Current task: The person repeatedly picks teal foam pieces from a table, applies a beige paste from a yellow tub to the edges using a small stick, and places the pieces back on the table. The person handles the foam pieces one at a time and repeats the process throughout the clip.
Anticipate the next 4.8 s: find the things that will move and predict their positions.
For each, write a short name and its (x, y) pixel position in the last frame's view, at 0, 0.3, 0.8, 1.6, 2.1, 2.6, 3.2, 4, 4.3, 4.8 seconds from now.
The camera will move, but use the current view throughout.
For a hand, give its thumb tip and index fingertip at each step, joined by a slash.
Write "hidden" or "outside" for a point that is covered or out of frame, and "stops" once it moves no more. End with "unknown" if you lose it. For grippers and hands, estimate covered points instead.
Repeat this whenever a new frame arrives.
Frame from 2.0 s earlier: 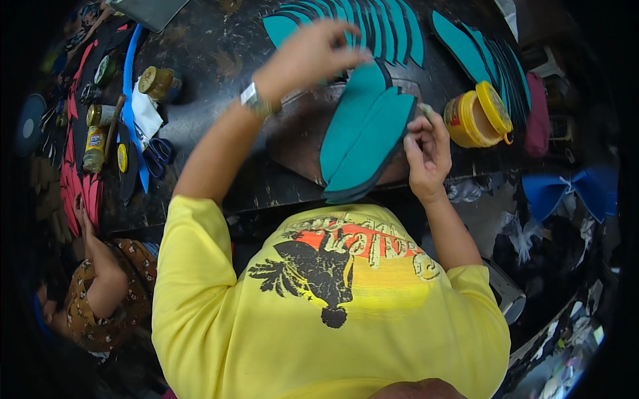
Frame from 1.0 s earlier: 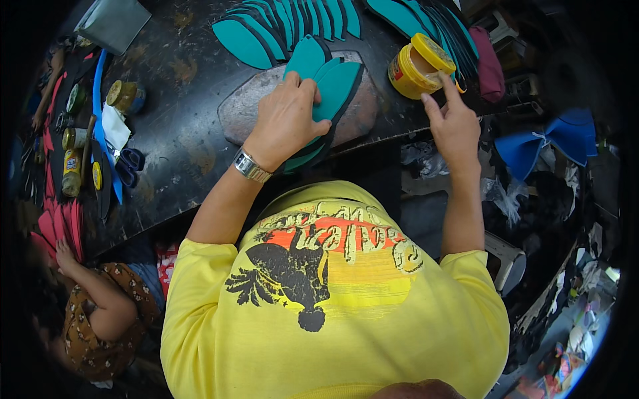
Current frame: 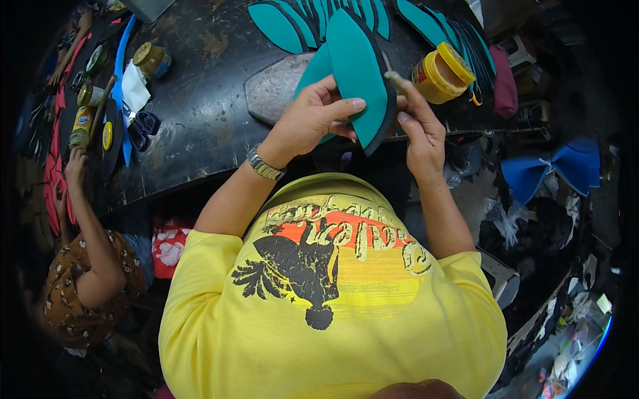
teal leaf-shaped foam piece: (359, 80) (356, 70) (371, 73) (363, 69) (355, 66) (366, 69) (375, 82) outside outside outside
left hand: (360, 102)/(367, 88) (357, 85)/(366, 73) (366, 82)/(376, 75) (358, 82)/(368, 80) (355, 82)/(361, 73) (368, 84)/(374, 76) (368, 87)/(381, 82) outside outside outside
right hand: (398, 114)/(395, 75) (401, 126)/(387, 87) (402, 111)/(391, 69) (394, 111)/(382, 75) (440, 98)/(452, 85) (449, 121)/(447, 100) (389, 124)/(394, 77) (391, 95)/(407, 66) (386, 100)/(403, 72) (383, 101)/(397, 72)

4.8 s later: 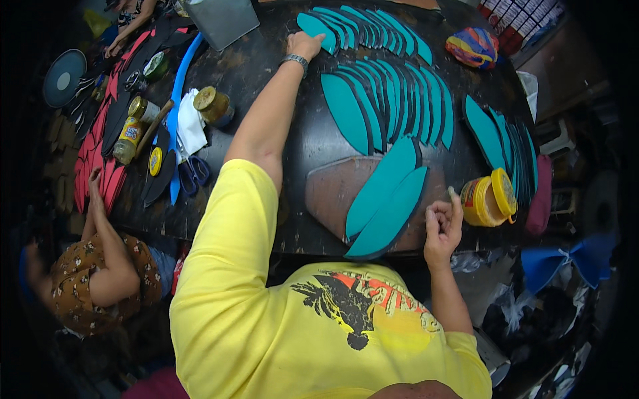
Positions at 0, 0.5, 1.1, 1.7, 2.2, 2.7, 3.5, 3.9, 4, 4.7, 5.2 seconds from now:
teal leaf-shaped foam piece: (390, 213) (390, 210) (399, 200) (422, 225) (417, 203) (426, 212) (401, 162) (310, 49) (306, 37) (316, 43) (316, 43)
teal leaf-shaped foam piece: (381, 184) (381, 184) (381, 184) (381, 184) (381, 184) (381, 184) (381, 184) (381, 184) (381, 184) (381, 184) (394, 197)
left hand: (321, 33)/(304, 32) (387, 226)/(388, 176) (399, 197)/(401, 183) (418, 225)/(428, 209) (415, 205)/(422, 197) (417, 211)/(426, 203) (389, 155)/(399, 153) (306, 46)/(309, 45) (305, 38)/(307, 39) (365, 72)/(351, 51) (376, 212)/(372, 163)
right hand: (429, 214)/(449, 189) (477, 223)/(490, 205) (480, 230)/(501, 212) (439, 250)/(444, 220) (415, 259)/(410, 236) (441, 241)/(441, 218) (408, 252)/(395, 241) (418, 208)/(440, 178) (416, 211)/(436, 179) (413, 212)/(430, 181) (473, 222)/(488, 207)

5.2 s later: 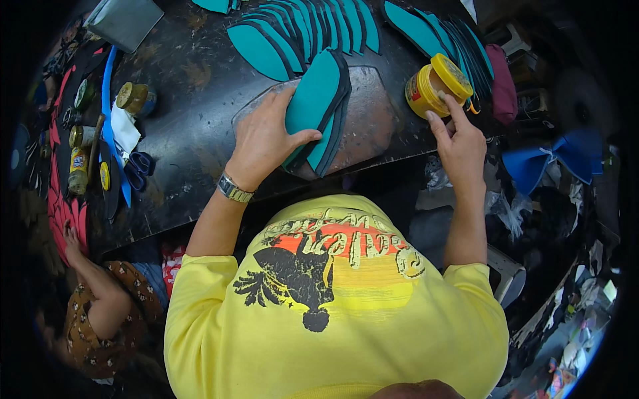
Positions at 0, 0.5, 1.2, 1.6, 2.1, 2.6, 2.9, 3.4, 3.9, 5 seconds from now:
teal leaf-shaped foam piece: (315, 102) (317, 101) (347, 139) (349, 153) (337, 138) (344, 152) (339, 156) (338, 147) (323, 136) (244, 58)
left hand: (316, 135)/(296, 87) (317, 111)/(299, 93) (353, 127)/(352, 89) (352, 137)/(361, 99) (337, 115)/(345, 83) (349, 139)/(359, 96) (343, 136)/(356, 97) (340, 126)/(350, 88) (319, 110)/(323, 67) (254, 44)/(232, 21)
right hand: (428, 115)/(441, 98) (438, 122)/(454, 112) (403, 121)/(395, 85) (396, 121)/(385, 80) (381, 158)/(366, 139) (403, 105)/(389, 76) (393, 114)/(374, 87) (376, 155)/(360, 131) (364, 122)/(357, 86) (358, 111)/(366, 77)

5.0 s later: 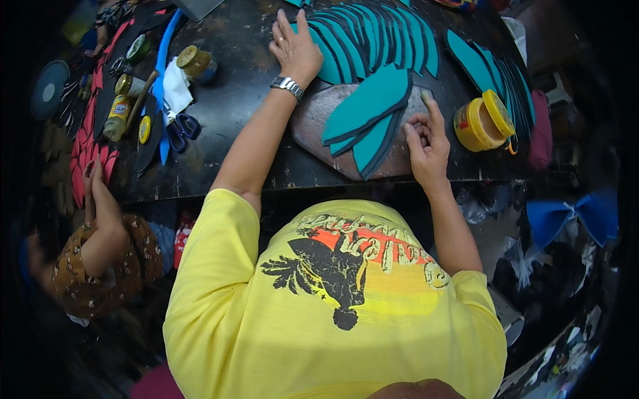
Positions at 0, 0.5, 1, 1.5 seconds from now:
teal leaf-shaped foam piece: (367, 104) (380, 101) (405, 125) (408, 158)
left hand: (321, 42)/(305, 15) (388, 106)/(376, 69) (404, 109)/(410, 98) (414, 139)/(429, 115)
right hand: (409, 128)/(422, 97) (477, 140)/(490, 132) (480, 164)/(486, 146) (448, 155)/(449, 111)

